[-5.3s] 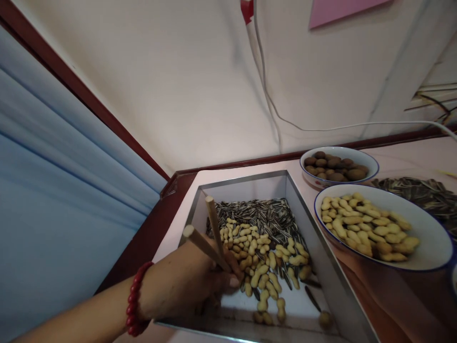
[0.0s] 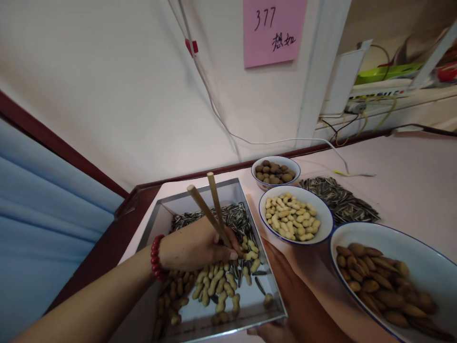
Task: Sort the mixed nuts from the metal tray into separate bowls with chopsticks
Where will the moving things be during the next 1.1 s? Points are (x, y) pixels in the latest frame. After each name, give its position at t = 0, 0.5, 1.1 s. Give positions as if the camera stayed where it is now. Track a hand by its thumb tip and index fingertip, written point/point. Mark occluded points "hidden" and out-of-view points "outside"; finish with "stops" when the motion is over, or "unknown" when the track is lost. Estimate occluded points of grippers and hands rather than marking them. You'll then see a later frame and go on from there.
pair of wooden chopsticks: (220, 229) (192, 206) (341, 167)
left hand: (240, 259)/(243, 258) (231, 242)/(233, 240) outside
right hand: (253, 321)/(255, 238) (250, 323)/(254, 235) (253, 331)/(255, 236)

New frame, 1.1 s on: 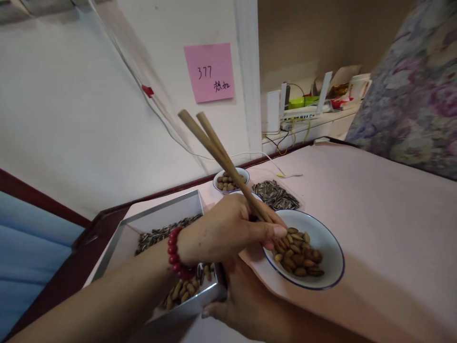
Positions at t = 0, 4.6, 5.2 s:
pair of wooden chopsticks: (237, 179) (183, 209) (185, 227)
left hand: (290, 233)/(291, 234) (199, 237)/(202, 240) (201, 246)/(209, 245)
right hand: (206, 318)/(207, 238) (214, 284)/(214, 257) (211, 322)/(214, 242)

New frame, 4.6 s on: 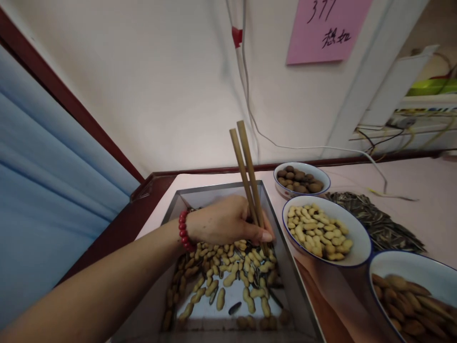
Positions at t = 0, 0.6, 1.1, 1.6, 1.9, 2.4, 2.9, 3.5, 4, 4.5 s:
pair of wooden chopsticks: (253, 195) (249, 218) (244, 217) (232, 191) (221, 159) (262, 148) (262, 208) (263, 211) (262, 207) (233, 173)
peanut in shell: hidden hidden hidden (265, 245) (276, 218) (336, 229) hidden hidden hidden hidden
left hand: (277, 242)/(276, 245) (272, 252)/(279, 252) (271, 252)/(276, 253) (260, 224)/(260, 225) (260, 187)/(261, 188) (306, 187)/(301, 189) (280, 256)/(281, 252) (273, 256)/(281, 260) (273, 254)/(275, 249) (260, 210)/(265, 209)
right hand: (273, 298)/(271, 263) (260, 338)/(272, 243) (261, 333)/(270, 243) (267, 334)/(273, 241) (264, 339)/(273, 240) (261, 338)/(273, 241) (268, 326)/(276, 248) (268, 330)/(276, 252) (267, 330)/(275, 253) (266, 334)/(271, 252)

